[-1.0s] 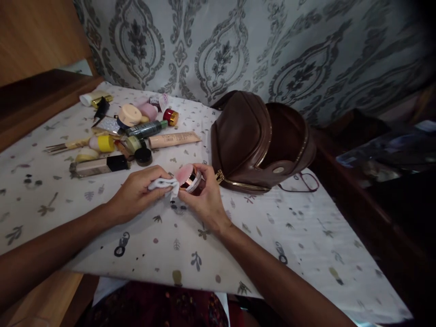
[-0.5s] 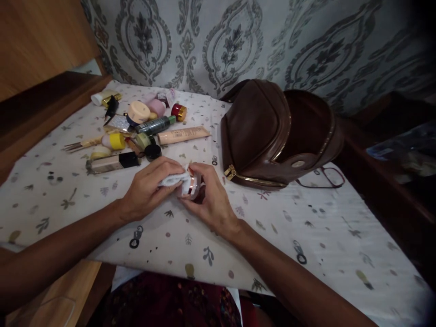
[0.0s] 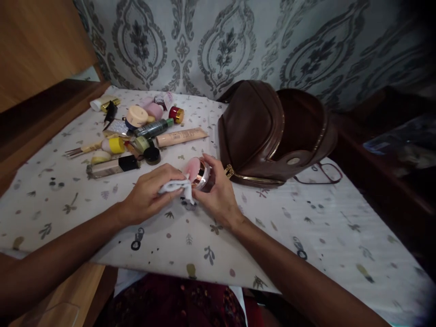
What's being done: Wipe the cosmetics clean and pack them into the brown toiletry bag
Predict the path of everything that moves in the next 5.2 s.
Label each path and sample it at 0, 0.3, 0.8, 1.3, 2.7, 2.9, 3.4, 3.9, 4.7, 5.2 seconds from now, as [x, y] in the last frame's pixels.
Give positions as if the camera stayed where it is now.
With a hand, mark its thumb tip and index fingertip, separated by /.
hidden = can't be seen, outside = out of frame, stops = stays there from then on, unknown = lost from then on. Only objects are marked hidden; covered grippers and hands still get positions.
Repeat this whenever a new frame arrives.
round pink compact: [199, 174] [191, 180] [188, 188] [187, 186] [201, 182] [203, 179] [197, 181] [200, 172] [193, 182] [201, 171]
white cleaning wipe: [180, 188] [186, 197] [175, 178] [164, 172] [178, 181] [176, 183] [174, 179] [185, 186] [186, 185] [198, 192]
left hand: [182, 190]/[189, 183] [183, 197]/[195, 192] [178, 176]/[184, 172] [173, 172]/[175, 170] [179, 187]/[183, 178] [180, 187]/[185, 179] [177, 182]/[182, 172] [179, 190]/[193, 183] [179, 193]/[196, 188] [190, 211]/[197, 211]
right hand: [188, 187]/[200, 155] [184, 196]/[186, 158] [179, 202]/[181, 160] [184, 194]/[186, 162] [196, 177]/[200, 172] [202, 173]/[202, 167] [197, 174]/[192, 169] [200, 171]/[198, 164] [195, 176]/[190, 173] [216, 161]/[194, 174]

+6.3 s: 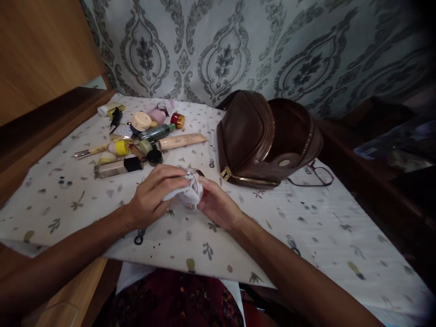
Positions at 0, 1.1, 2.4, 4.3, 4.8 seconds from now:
round pink compact: [195, 183] [193, 182] [335, 78] hidden hidden
white cleaning wipe: [189, 190] [188, 185] hidden [176, 204] [177, 204]
left hand: [180, 193]/[190, 184] [176, 186]/[191, 175] unknown
right hand: [195, 177]/[189, 185] [188, 190]/[185, 172] [341, 50]/[337, 79] [249, 123]/[252, 118] [243, 130]/[243, 126]

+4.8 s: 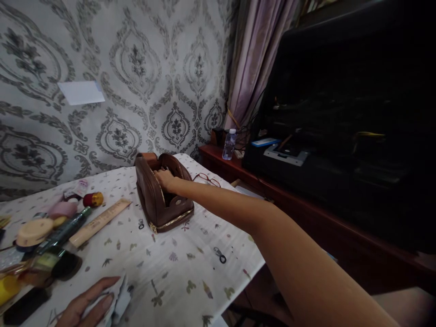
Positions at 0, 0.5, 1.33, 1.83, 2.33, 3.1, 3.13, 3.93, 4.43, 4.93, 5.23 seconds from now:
white cleaning wipe: [114, 305] [115, 305] hidden hidden [114, 306] [113, 306] [113, 308] [110, 309] [113, 308] [98, 283] [81, 266]

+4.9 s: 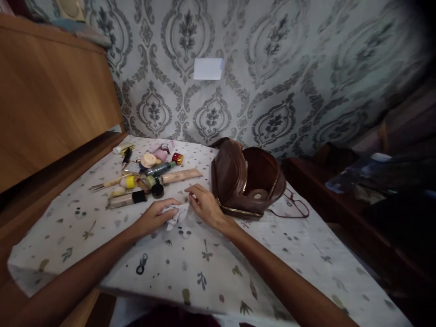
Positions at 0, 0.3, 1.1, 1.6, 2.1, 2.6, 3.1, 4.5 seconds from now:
white cleaning wipe: [177, 214] [167, 196] [123, 166] [121, 157] [177, 196] [187, 197] [182, 203] [177, 201]
square gold compact with glitter lid: [134, 167] [134, 167] [133, 167] [125, 162] [183, 197] [194, 207] [197, 201] [183, 212]
left hand: [179, 209]/[182, 209] [167, 193]/[170, 194] [144, 174]/[132, 169] [139, 165]/[123, 159] [176, 206]/[176, 189] [188, 196]/[192, 187] [188, 207]/[188, 202] [183, 201]/[190, 194]
right hand: [190, 195]/[183, 192] [178, 189]/[172, 186] [174, 194]/[168, 192] [175, 192]/[169, 190] [187, 187]/[183, 187] [198, 196]/[189, 197] [209, 192]/[197, 193] [180, 232]/[184, 193]

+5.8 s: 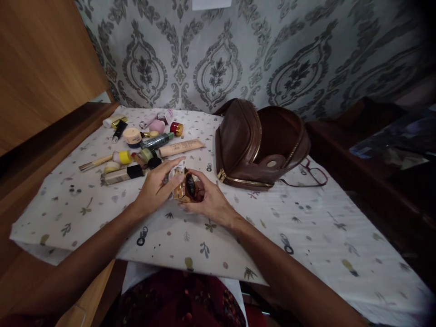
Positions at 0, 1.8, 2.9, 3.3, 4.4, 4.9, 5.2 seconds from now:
white cleaning wipe: [177, 172] [190, 187] [195, 188] [188, 185] [195, 188] [190, 182] [192, 187]
square gold compact with glitter lid: [186, 187] [201, 171] [197, 169] [194, 183] [204, 168] [206, 169] [202, 168]
left hand: [183, 176]/[187, 159] [185, 183]/[199, 164] [188, 189]/[202, 181] [182, 180]/[191, 174] [190, 188]/[202, 174] [189, 186]/[195, 164] [186, 182]/[189, 172]
right hand: [181, 205]/[184, 170] [189, 182]/[202, 165] [207, 166]/[193, 169] [196, 176]/[187, 183] [211, 162]/[195, 167] [214, 163]/[192, 164] [208, 167]/[193, 164]

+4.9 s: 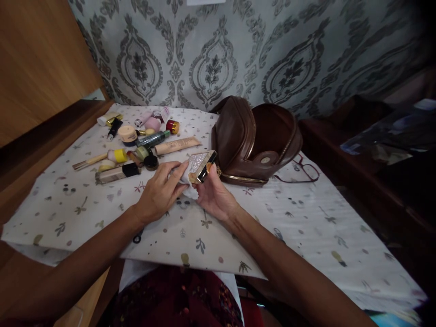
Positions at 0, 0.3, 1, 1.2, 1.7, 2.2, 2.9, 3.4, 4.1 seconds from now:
white cleaning wipe: [186, 179] [187, 184] [173, 170] [179, 178] [191, 181] [185, 179] [184, 179] [178, 180] [164, 179]
square gold compact with glitter lid: [202, 166] [197, 165] [184, 176] [184, 178] [194, 168] [195, 165] [198, 170] [185, 168] [298, 103]
left hand: [184, 183]/[191, 161] [182, 179]/[185, 169] [168, 167]/[175, 160] [175, 172]/[183, 158] [184, 186]/[200, 174] [186, 184]/[186, 157] [180, 181]/[189, 164] [175, 171]/[173, 170] [164, 164]/[160, 178]
right hand: [209, 159]/[188, 162] [203, 164]/[189, 161] [193, 168]/[179, 178] [191, 170]/[182, 177] [200, 165]/[190, 168] [199, 167]/[194, 167] [202, 167]/[196, 165] [190, 174]/[195, 183] [304, 107]/[301, 117]

